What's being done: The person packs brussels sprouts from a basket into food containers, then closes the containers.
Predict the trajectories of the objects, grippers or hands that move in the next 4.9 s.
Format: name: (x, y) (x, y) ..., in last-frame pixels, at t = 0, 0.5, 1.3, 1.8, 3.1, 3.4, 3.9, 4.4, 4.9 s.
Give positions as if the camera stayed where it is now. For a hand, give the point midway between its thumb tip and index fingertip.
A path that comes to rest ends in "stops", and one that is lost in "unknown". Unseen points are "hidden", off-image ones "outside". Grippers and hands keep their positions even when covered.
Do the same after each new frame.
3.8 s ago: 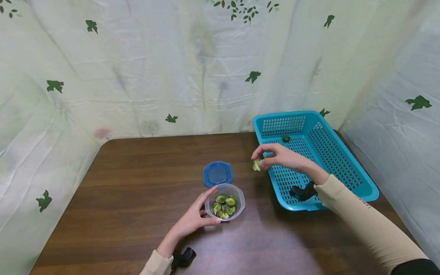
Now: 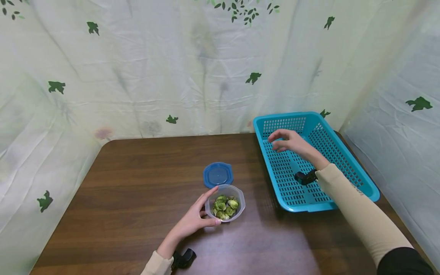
right hand: (264, 142) (269, 139) (273, 141) (272, 143) (278, 142) (277, 142) (276, 142) (274, 143) (268, 146)

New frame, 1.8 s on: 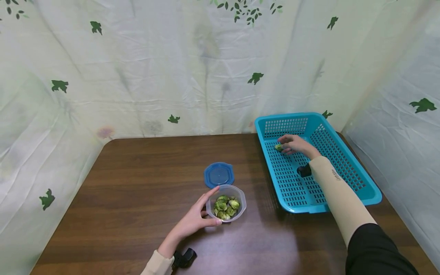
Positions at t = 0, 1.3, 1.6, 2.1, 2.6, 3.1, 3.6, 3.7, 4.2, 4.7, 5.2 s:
brussels sprout: (279, 147) (285, 144) (284, 145) (283, 146) (282, 147) (276, 150) (263, 158) (261, 160) (248, 172) (237, 184) (232, 189)
right hand: (274, 143) (279, 142) (279, 142) (278, 142) (276, 144) (270, 147) (257, 155) (255, 157) (241, 169) (230, 182) (225, 187)

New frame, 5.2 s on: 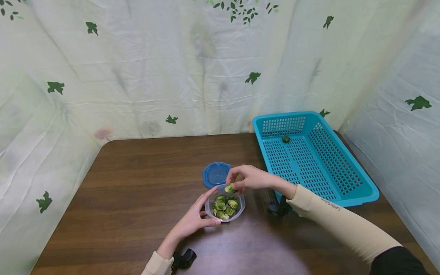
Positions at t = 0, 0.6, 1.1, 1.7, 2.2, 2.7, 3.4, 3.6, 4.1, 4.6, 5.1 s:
right hand: (223, 186) (227, 178) (243, 158) (259, 143) (270, 132) (276, 131) (278, 135) (277, 136) stops

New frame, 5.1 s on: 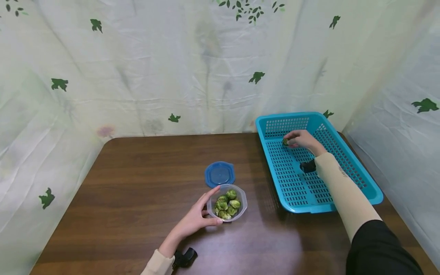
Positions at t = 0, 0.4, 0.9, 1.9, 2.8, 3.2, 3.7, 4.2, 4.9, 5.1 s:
dark green brussels sprout: (285, 141) (287, 140) (285, 143) (267, 165) (245, 192) (238, 199) (233, 205) (234, 204) hidden hidden
right hand: (280, 140) (281, 138) (279, 140) (260, 164) (238, 190) (231, 198) (226, 206) (227, 199) (230, 175) (229, 173)

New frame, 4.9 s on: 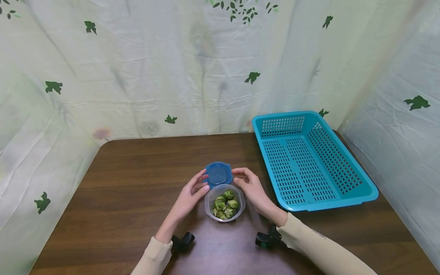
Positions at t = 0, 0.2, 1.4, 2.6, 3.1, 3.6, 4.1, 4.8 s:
blue container lid: (218, 174) (218, 174) (219, 172) (223, 180) (224, 189) (224, 199) (224, 202) (225, 203)
left hand: (201, 179) (201, 174) (201, 169) (205, 177) (207, 186) (207, 195) (207, 199) (209, 200)
right hand: (227, 175) (226, 173) (227, 169) (229, 174) (230, 181) (229, 189) stops

